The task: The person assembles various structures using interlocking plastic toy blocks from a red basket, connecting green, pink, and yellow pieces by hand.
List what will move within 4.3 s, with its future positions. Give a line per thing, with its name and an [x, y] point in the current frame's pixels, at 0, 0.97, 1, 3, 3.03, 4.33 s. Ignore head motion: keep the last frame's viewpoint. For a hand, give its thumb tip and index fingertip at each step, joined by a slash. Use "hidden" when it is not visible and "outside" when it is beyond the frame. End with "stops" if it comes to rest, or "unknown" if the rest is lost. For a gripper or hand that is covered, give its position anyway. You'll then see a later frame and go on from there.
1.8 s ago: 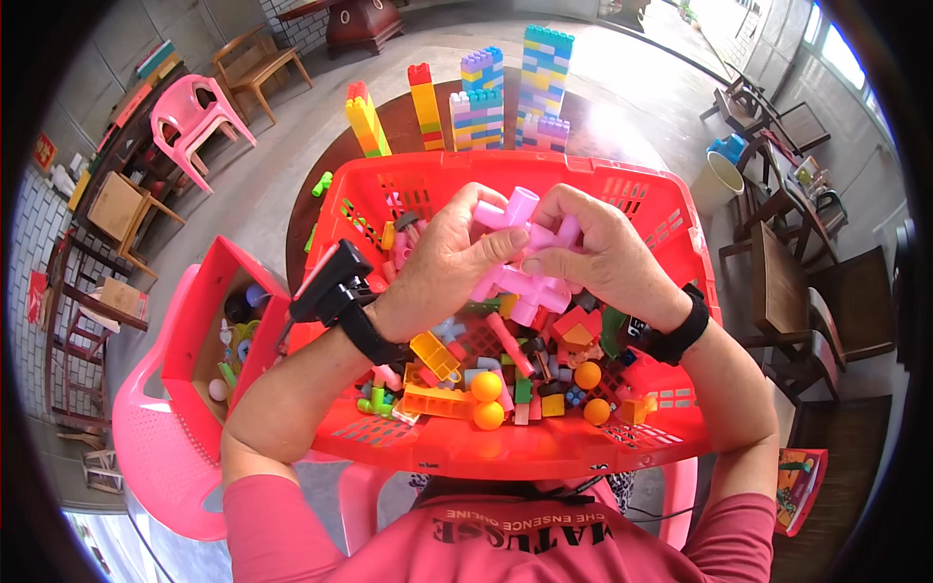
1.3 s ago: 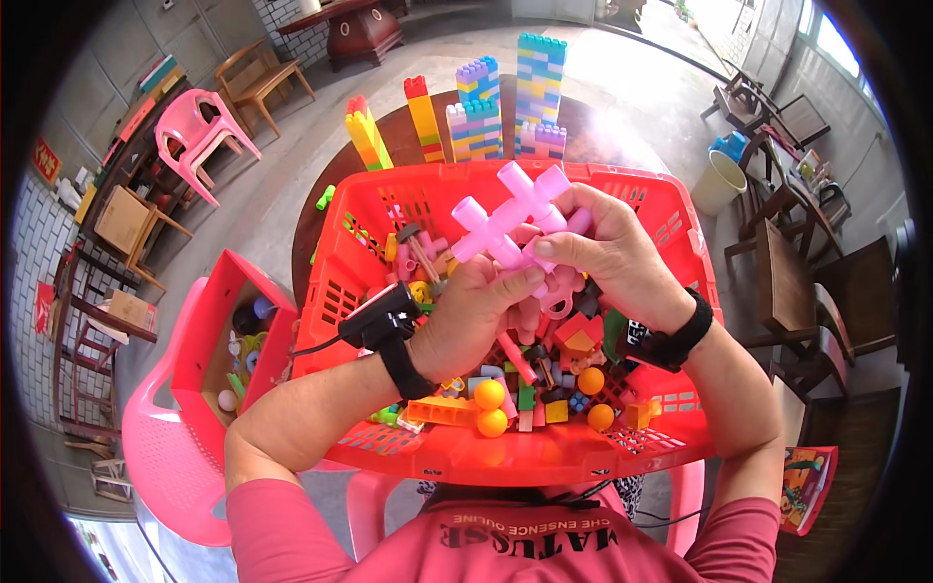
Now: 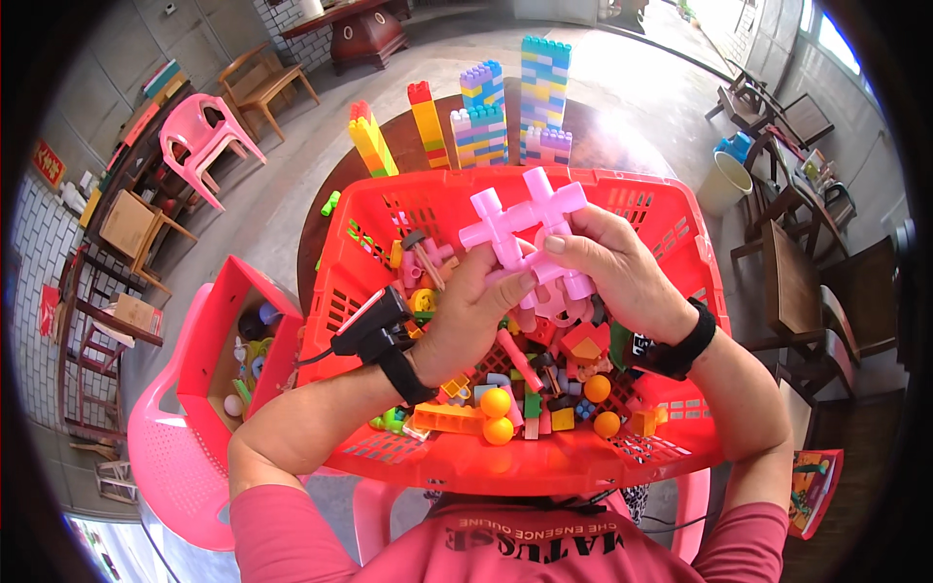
pink pipe block structure: [528, 227] [531, 225] [532, 225] [540, 284] [540, 285] [521, 271]
left hand: [525, 271]/[535, 252] [517, 265]/[514, 239] [518, 268]/[519, 244] [500, 249]/[509, 211] [510, 270]/[521, 232] [516, 243]/[506, 247]
right hand: [550, 239]/[542, 241] [547, 267]/[537, 246] [547, 266]/[538, 245] [572, 281]/[569, 265] [567, 291]/[565, 269] [543, 287]/[549, 269]

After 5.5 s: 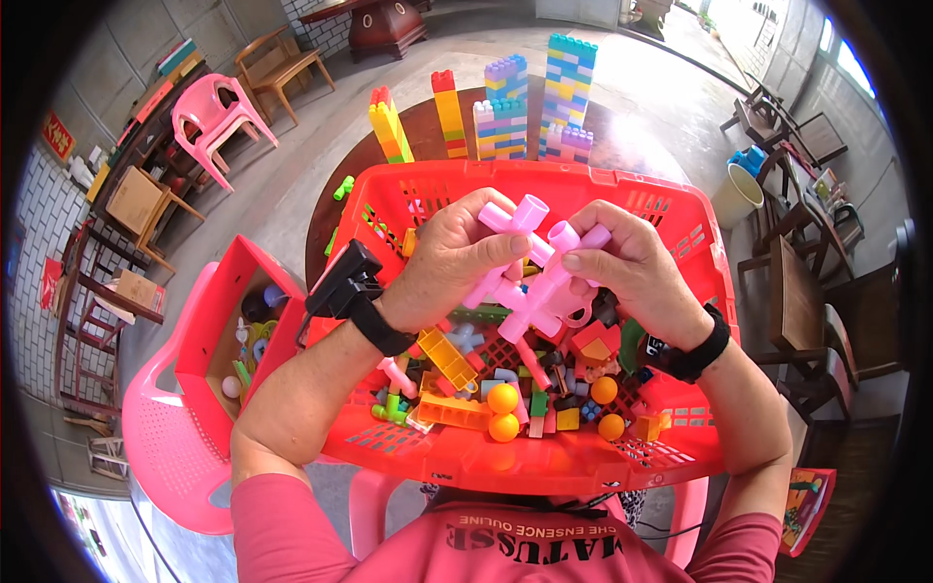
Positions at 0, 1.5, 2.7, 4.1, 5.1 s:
pink pipe block structure: [535, 268] [547, 236] [540, 254] [531, 288] [532, 301]
pink cross-shaped pipe piece: [515, 226] [509, 230] [502, 236] [519, 246] [516, 251]
left hand: [528, 235]/[522, 225] [531, 246]/[540, 240] [539, 258]/[523, 228] [549, 279]/[530, 244] [545, 287]/[531, 254]
right hand: [565, 255]/[567, 249] [572, 246]/[577, 232] [545, 299]/[547, 282] [545, 303]/[556, 291] [546, 311]/[564, 290]

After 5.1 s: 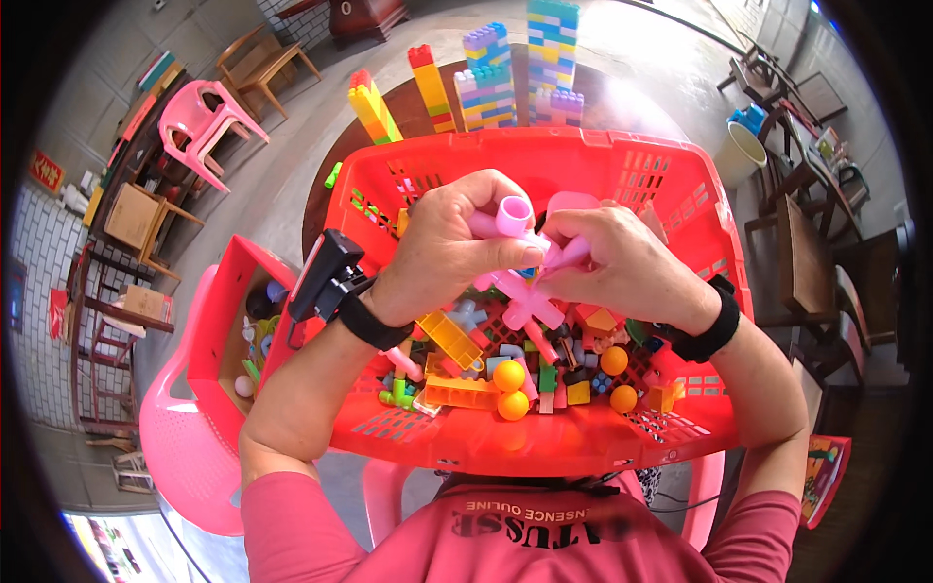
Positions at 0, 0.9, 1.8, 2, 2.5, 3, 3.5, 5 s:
pink pipe block structure: [528, 274] [540, 272] [549, 264] [545, 261] [535, 264] [537, 282] [537, 260] [552, 254]
pink cross-shaped pipe piece: [506, 223] [467, 191] [507, 219] [503, 217] [497, 220] [502, 234] [501, 222] [522, 246]
left hand: [540, 258]/[522, 224] [492, 188]/[482, 170] [536, 236]/[533, 206] [531, 228]/[527, 207] [530, 229]/[529, 213] [519, 224]/[528, 221] [524, 232]/[521, 200] [547, 267]/[537, 226]
right hand: [544, 283]/[561, 260] [554, 271]/[564, 244] [547, 256]/[567, 223] [542, 261]/[562, 226] [535, 268]/[551, 234] [536, 272]/[550, 240] [539, 263]/[554, 231] [571, 256]/[566, 214]

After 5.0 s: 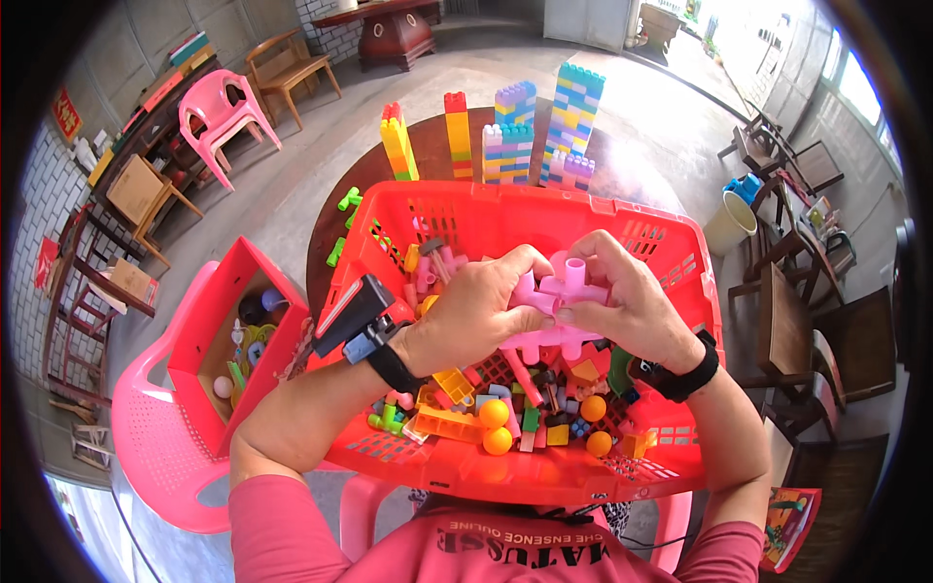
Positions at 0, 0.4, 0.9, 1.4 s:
right hand: [570, 309]/[570, 272] [552, 312]/[559, 281] [560, 300]/[568, 273] [559, 294]/[568, 266]

